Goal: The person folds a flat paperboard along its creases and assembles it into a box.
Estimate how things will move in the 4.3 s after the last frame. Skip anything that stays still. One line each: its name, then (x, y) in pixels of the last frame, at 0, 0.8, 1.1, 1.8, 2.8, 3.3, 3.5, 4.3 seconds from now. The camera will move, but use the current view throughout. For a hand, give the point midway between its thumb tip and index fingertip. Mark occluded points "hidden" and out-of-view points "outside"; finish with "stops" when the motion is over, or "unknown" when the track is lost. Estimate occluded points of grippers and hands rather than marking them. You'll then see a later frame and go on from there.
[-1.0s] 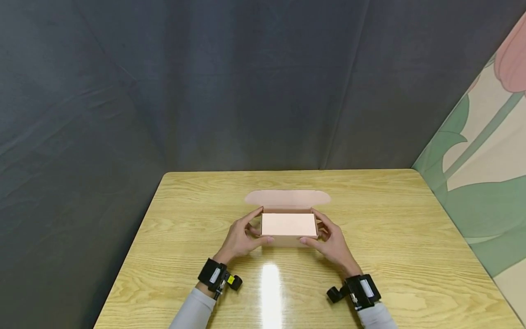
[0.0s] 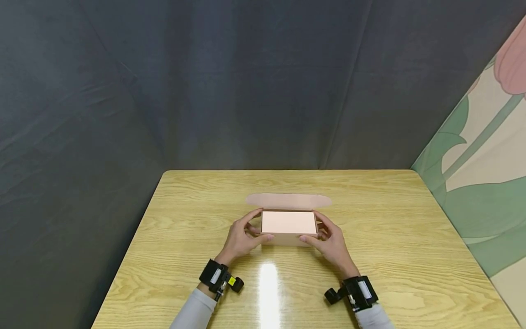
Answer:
left hand: (273, 222) (272, 222) (272, 223) (272, 223) (259, 201) (261, 202) (261, 203) (263, 206)
right hand: (312, 223) (311, 224) (312, 225) (313, 225) (332, 203) (332, 204) stops

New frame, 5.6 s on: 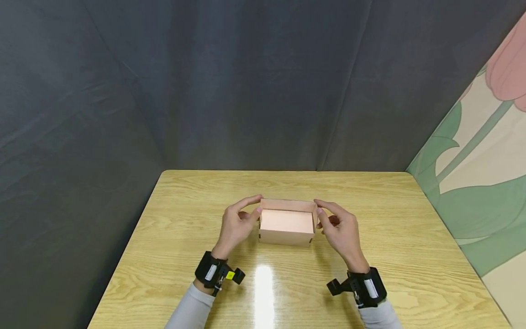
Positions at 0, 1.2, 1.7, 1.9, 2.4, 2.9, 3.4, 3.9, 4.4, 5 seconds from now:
left hand: (268, 203) (268, 212) (268, 213) (268, 215) (269, 216) (269, 219) (270, 211) stops
right hand: (322, 206) (320, 214) (320, 216) (320, 215) (318, 220) (318, 222) (318, 213) stops

